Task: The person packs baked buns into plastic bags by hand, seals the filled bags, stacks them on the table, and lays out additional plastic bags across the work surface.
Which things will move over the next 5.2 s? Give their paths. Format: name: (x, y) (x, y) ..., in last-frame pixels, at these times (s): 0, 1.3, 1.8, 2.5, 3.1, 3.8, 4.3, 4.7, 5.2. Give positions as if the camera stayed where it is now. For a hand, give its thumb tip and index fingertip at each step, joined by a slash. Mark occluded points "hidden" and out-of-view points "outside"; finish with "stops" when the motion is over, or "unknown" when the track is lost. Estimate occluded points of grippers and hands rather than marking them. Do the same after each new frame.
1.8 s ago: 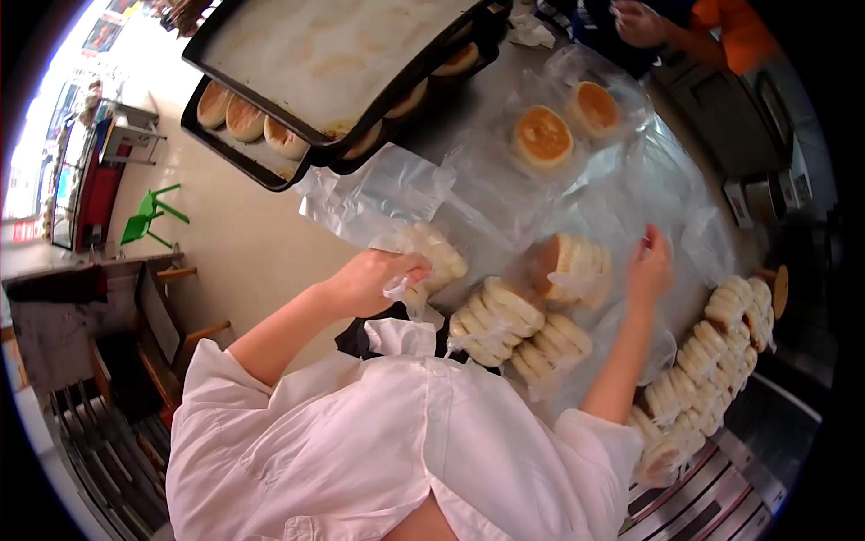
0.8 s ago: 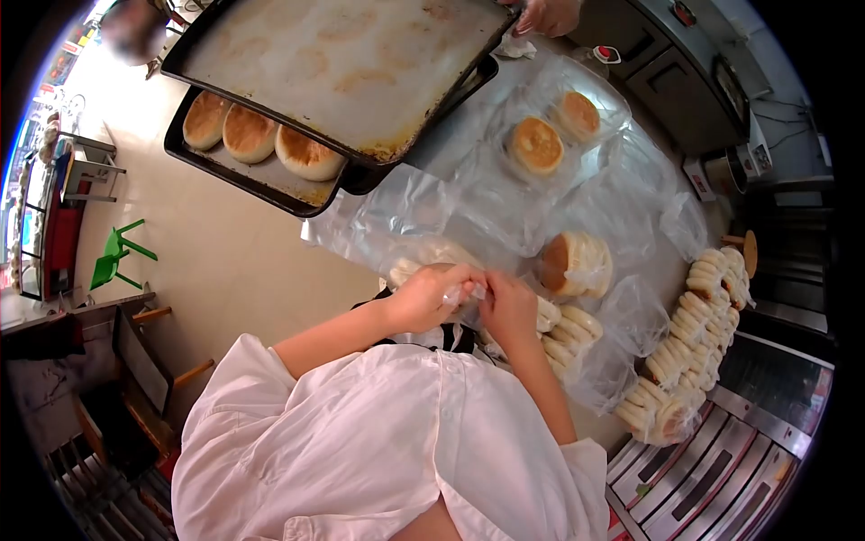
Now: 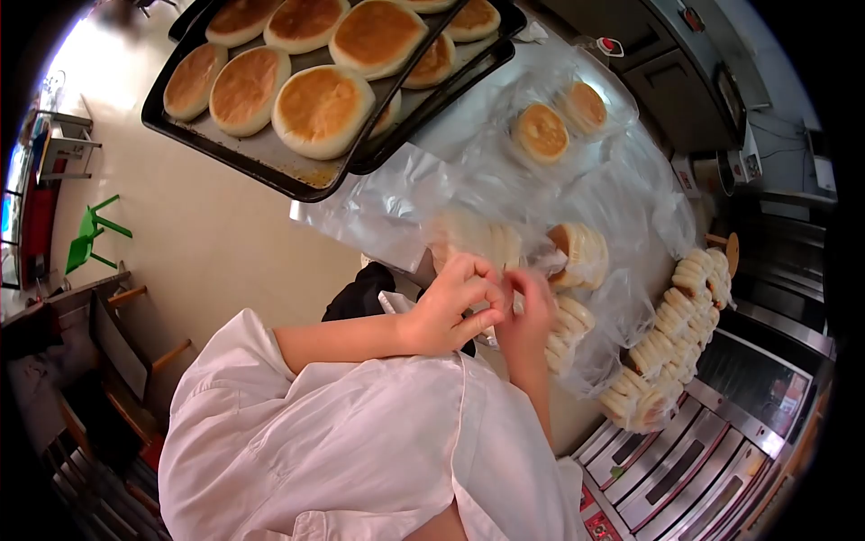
clear bag of stacked buns: (473, 243) (460, 246) (475, 242) (492, 242) (508, 254) (507, 237) (498, 238) (500, 254) (503, 272)
left hand: (497, 318)/(493, 312) (425, 235)/(422, 231) (443, 260)/(454, 231) (495, 303)/(518, 279) (510, 305)/(510, 281) (507, 290)/(524, 276) (515, 261)/(513, 264) (486, 273)/(498, 270) (493, 268)/(505, 263)
right hand: (499, 283)/(511, 275) (461, 241)/(499, 222) (495, 255)/(519, 245) (518, 288)/(528, 262) (549, 291)/(553, 290) (529, 293)/(534, 284) (533, 299)/(540, 305) (512, 266)/(531, 239) (526, 258)/(535, 257)

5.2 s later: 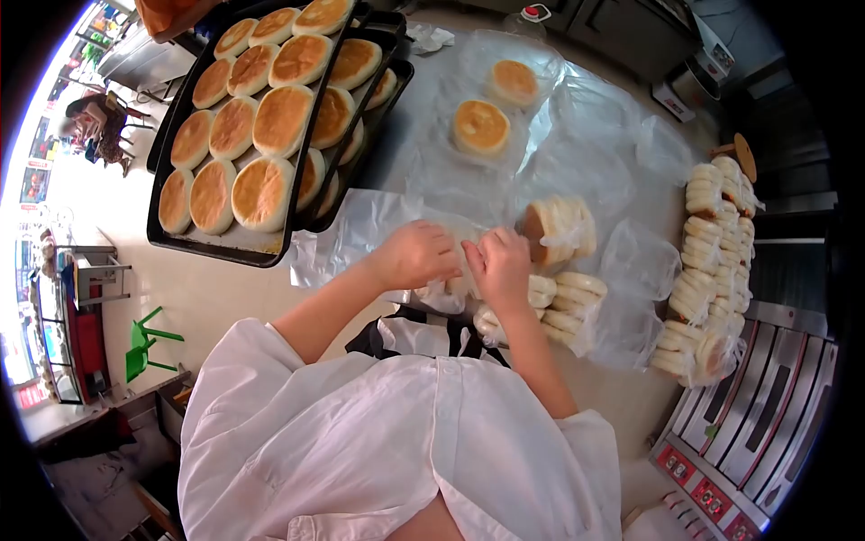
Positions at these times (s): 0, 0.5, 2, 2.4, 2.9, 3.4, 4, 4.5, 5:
left hand: (442, 269)/(451, 261) (436, 236)/(433, 253) (439, 260)/(433, 265) (444, 289)/(436, 279) (431, 273)/(431, 268) (437, 275)/(436, 267) (424, 244)/(425, 231) (438, 281)/(441, 275) (437, 284)/(436, 278)
right hand: (470, 249)/(481, 245) (487, 252)/(501, 266) (425, 299)/(430, 295) (455, 280)/(455, 267) (453, 270)/(451, 271) (446, 277)/(448, 277) (439, 275)/(442, 273) (436, 278)/(445, 270) (420, 289)/(433, 256)

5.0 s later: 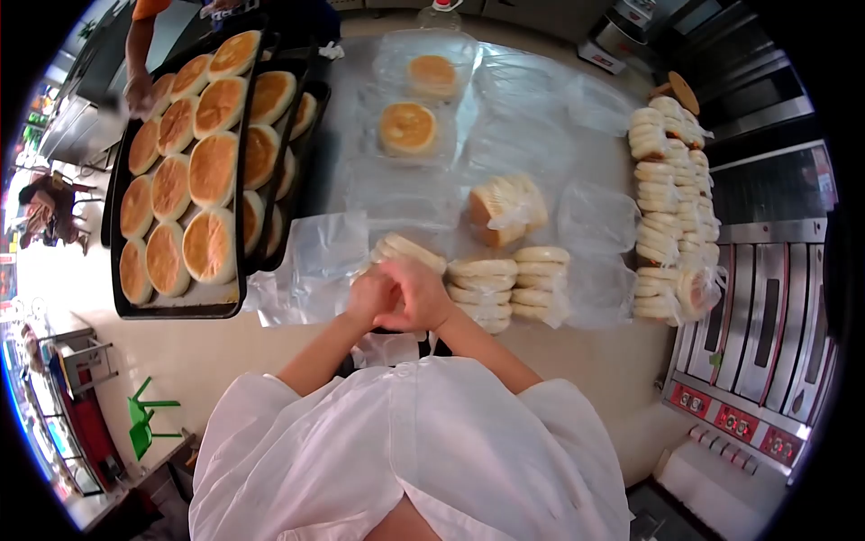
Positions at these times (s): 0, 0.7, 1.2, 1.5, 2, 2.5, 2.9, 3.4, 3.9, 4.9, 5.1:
clear bag of stacked buns: (408, 264) (400, 267) (401, 266) (402, 266) (408, 270) (419, 266) (410, 284) (398, 286) (436, 279) (403, 281) (398, 283)
left hand: (397, 292)/(395, 287) (395, 295)/(393, 290) (390, 287)/(392, 279) (382, 290)/(382, 290) (375, 252)/(365, 238) (384, 255)/(392, 262) (380, 277)/(368, 266) (380, 279)/(362, 241) (517, 153)/(518, 148) (398, 263)/(384, 232) (367, 292)/(346, 270)
right hand: (376, 303)/(380, 269) (404, 284)/(402, 273) (407, 275)/(406, 273) (405, 281)/(406, 277) (424, 288)/(436, 266) (425, 262)/(410, 260) (418, 274)/(428, 266) (483, 287)/(496, 263) (545, 146)/(544, 142) (543, 220)/(548, 206) (491, 271)/(506, 244)

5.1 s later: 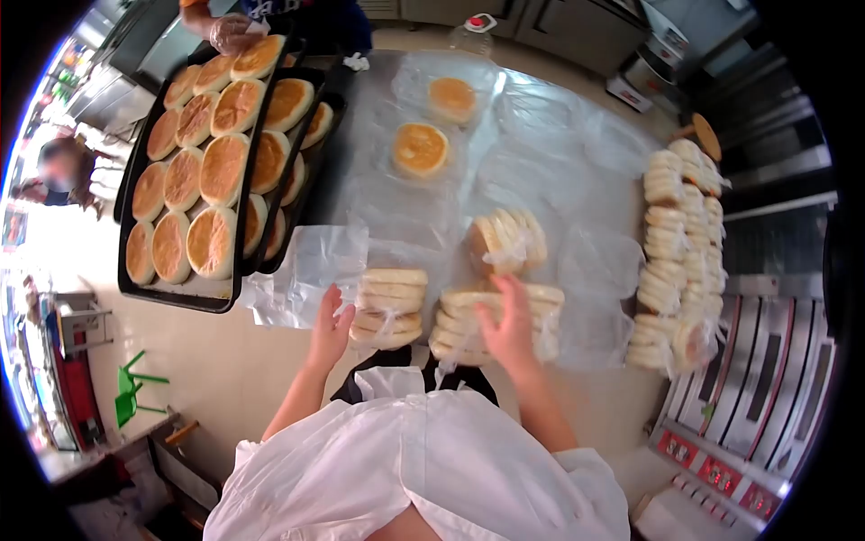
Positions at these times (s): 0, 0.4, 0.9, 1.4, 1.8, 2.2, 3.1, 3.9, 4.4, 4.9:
clear bag of stacked buns: (539, 319) (539, 319) (539, 319) (539, 319) (539, 319) (539, 319) (533, 311) (627, 329) (628, 348) (625, 340)
empty clear plastic bag: (595, 334) (595, 334) (596, 345) (597, 333) (644, 255) (615, 174) (605, 198) stops
left hand: (356, 309)/(340, 284) (369, 330)/(360, 296) (552, 395)/(560, 386) (576, 341)/(575, 324) (616, 259)/(614, 236) (577, 188)/(574, 178) (549, 335)/(513, 311) (633, 344)/(614, 318) (560, 346)/(545, 330) (465, 318)/(436, 302)
right hand: (478, 306)/(496, 280) (491, 357)/(510, 339) (608, 367)/(611, 362) (623, 347)/(623, 349) (676, 263)/(673, 257) (638, 204)/(639, 206) (557, 304)/(537, 303) (636, 338)/(635, 321) (624, 361)/(635, 335) (500, 329)/(504, 300)

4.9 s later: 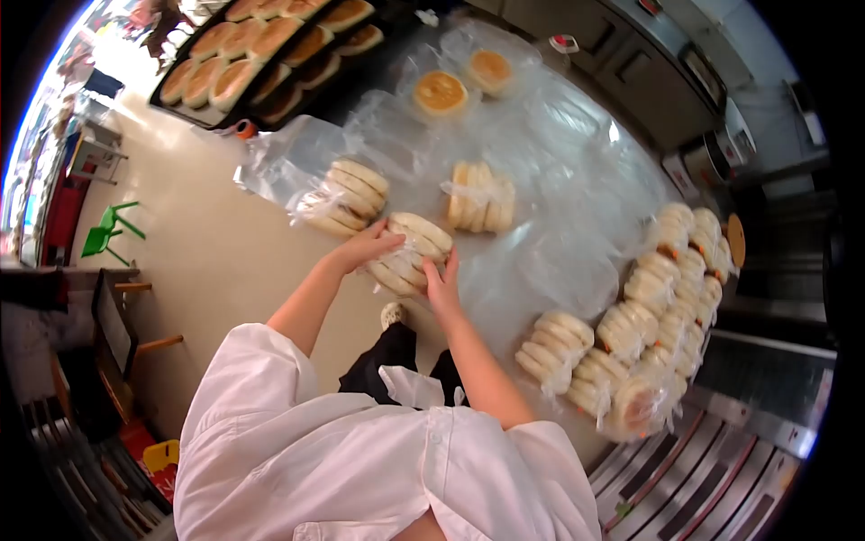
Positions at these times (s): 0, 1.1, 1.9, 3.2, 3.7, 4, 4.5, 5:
clear bag of stacked buns: (346, 197) (346, 197) (346, 197) (403, 244) stops
clear bag of stacked buns: (409, 253) (520, 315) (519, 312) (519, 312) (519, 312) (519, 312) hidden hidden
clear bag of stacked buns: (480, 197) (478, 204) (456, 285) (461, 280) (472, 278) stops
left hand: (402, 236)/(388, 221) (492, 168)/(478, 138) (447, 264)/(432, 235) (357, 259)/(342, 229) (299, 347)/(296, 341) (274, 370)/(277, 366) (251, 373)/(256, 372) (271, 378)/(275, 381)
right hand: (428, 257)/(449, 244) (488, 247)/(497, 243) (436, 313)/(471, 269) (433, 330)/(435, 306) (369, 358)/(362, 344) (327, 340)/(331, 323) (333, 341)/(345, 328) (322, 330)/(334, 321)

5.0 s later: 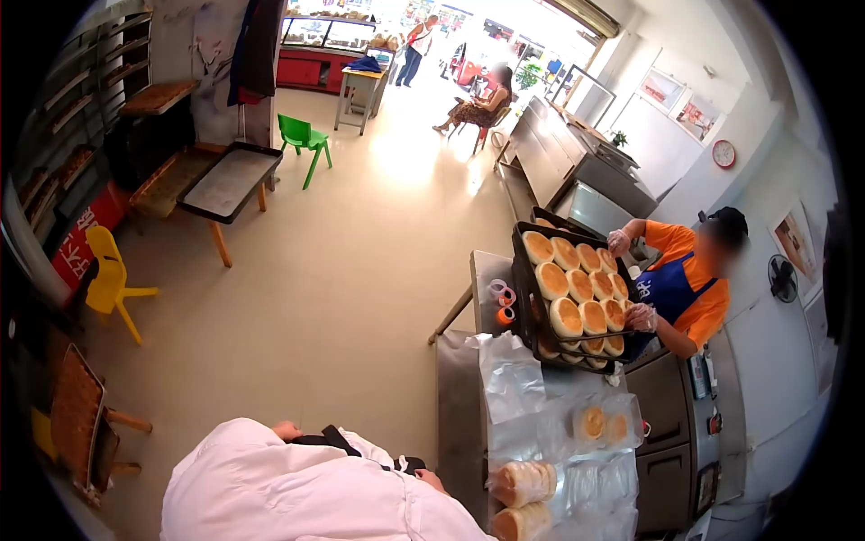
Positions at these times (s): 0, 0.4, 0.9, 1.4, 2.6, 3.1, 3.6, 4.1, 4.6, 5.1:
left hand: (307, 435)/(301, 435) (310, 435)/(308, 431) (314, 430)/(313, 428) (316, 437)/(309, 435) (316, 442)/(311, 438) (318, 444)/(313, 441) (325, 440)/(318, 438) (319, 443)/(312, 440) (312, 443)/(314, 440) (315, 439)/(306, 439)
right hand: (409, 470)/(414, 471) (424, 479)/(426, 483) (425, 481)/(427, 483) (419, 480)/(422, 480) stops

